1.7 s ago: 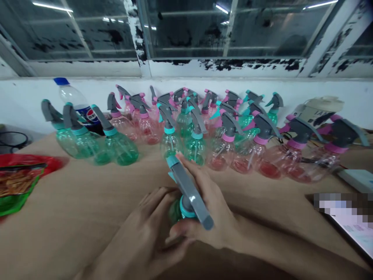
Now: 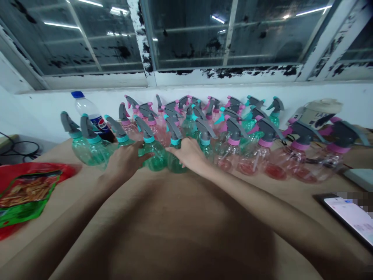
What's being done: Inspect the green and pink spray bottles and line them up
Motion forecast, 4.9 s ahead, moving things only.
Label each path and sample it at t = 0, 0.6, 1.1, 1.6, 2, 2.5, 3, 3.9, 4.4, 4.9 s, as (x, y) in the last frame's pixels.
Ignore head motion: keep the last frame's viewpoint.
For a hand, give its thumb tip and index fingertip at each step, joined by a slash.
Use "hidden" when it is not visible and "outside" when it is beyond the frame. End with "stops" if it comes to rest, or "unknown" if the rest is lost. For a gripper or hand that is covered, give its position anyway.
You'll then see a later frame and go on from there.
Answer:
green spray bottle with grey trigger head: (177, 152) (217, 197) (265, 208) (269, 209) (271, 212) (268, 208) (252, 203) (256, 197) (258, 195) (269, 191)
left hand: (153, 150)/(144, 146) (153, 154)/(143, 142) (161, 154)/(137, 136) (166, 160)/(151, 147) (203, 165)/(190, 151) (199, 167)/(191, 150) (254, 238)/(235, 188) (254, 240)/(233, 186) (253, 241)/(235, 186) (229, 208)/(226, 182)
right hand: (164, 147)/(173, 151) (202, 205)/(210, 180) (248, 216)/(249, 190) (254, 220)/(252, 185) (258, 216)/(252, 175) (243, 194)/(236, 179) unknown

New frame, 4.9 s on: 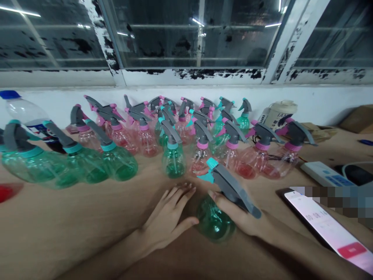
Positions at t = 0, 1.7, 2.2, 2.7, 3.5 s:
green spray bottle with grey trigger head: (219, 208) hidden hidden (240, 211) (241, 224)
left hand: (197, 220)/(196, 190) (190, 230)/(193, 205) (188, 225)/(193, 205) stops

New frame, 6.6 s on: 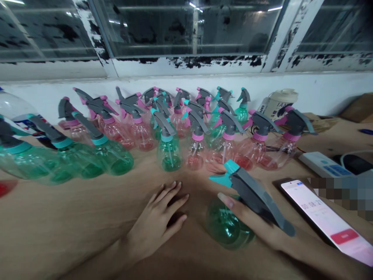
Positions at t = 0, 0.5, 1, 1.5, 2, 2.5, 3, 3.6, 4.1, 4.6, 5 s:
green spray bottle with grey trigger head: hidden (234, 215) (209, 224) (185, 233) (148, 204) (140, 163) (140, 152) stops
green spray bottle with grey trigger head: (169, 149) (169, 149) (169, 149) (169, 149) (169, 149) (169, 149) (165, 152) (174, 185) (190, 224) (206, 211) (196, 200)
left hand: (183, 216)/(189, 198) (183, 216)/(189, 198) (188, 228)/(193, 204) (196, 267)/(183, 210) (152, 215)/(149, 190) (146, 170)/(134, 156) (146, 156)/(132, 139) (139, 160)/(122, 140) (202, 267)/(183, 201) (214, 258)/(198, 194) (197, 241)/(188, 184)

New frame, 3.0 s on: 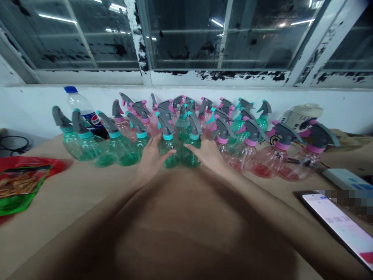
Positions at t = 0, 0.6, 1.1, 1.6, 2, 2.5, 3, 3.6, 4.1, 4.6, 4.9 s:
green spray bottle with grey trigger head: (191, 149) (201, 176) (216, 210) (228, 204) (222, 191) (227, 176) (229, 174) (231, 176) stops
left hand: (176, 150)/(166, 135) (172, 152)/(161, 134) (226, 247)/(209, 190) (236, 244)/(221, 188) (220, 227)/(212, 178) (196, 189)/(195, 176) (194, 188)/(196, 177) (193, 186)/(196, 177) (195, 187)/(196, 177) stops
right hand: (187, 145)/(197, 140) (195, 177)/(209, 163) (218, 220)/(222, 191) unknown

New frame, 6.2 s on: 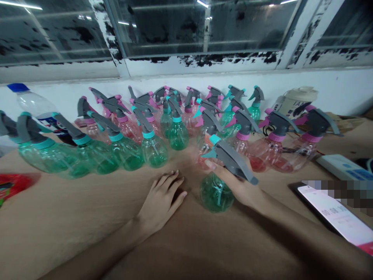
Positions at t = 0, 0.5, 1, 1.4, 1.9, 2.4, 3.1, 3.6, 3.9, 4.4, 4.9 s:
green spray bottle with grey trigger head: (219, 185) (219, 187) (219, 186) (217, 185) (218, 186) (214, 190) (179, 175) (179, 161) (178, 154) (178, 149) (180, 146)
left hand: (185, 193)/(185, 181) (184, 193)/(185, 180) (184, 193)/(184, 180) (184, 193)/(185, 180) (184, 193)/(185, 181) (185, 195)/(185, 182) (183, 191)/(171, 166) (175, 184)/(165, 165) (174, 184)/(168, 167) (173, 184)/(171, 171) (173, 185)/(173, 173)
right hand: (208, 165)/(208, 162) (208, 165)/(205, 163) (206, 166)/(204, 162) (207, 165)/(212, 168) (208, 163)/(206, 163) (202, 167)/(200, 163) (166, 166)/(182, 150) (173, 154)/(186, 147) (171, 145)/(184, 137) (174, 142)/(183, 137) (208, 156)/(210, 152)

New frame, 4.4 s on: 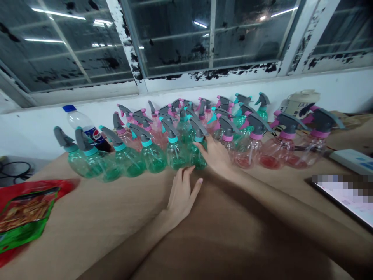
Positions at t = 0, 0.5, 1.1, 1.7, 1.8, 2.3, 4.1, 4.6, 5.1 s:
pink spray bottle with grey trigger head: (226, 143) (226, 143) (227, 152) (259, 204) (265, 205) (283, 197) hidden (261, 164) (263, 162)
left hand: (199, 180)/(195, 168) (198, 181)/(197, 170) (200, 184)/(201, 176) (244, 227)/(231, 188) (248, 230)/(234, 190) (268, 233)/(250, 188) (220, 206)/(219, 184) stops
right hand: (196, 143)/(202, 139) (229, 152)/(229, 150) (226, 149)/(232, 141) (261, 211)/(263, 190) (268, 214)/(266, 187) (262, 179)/(262, 169) unknown

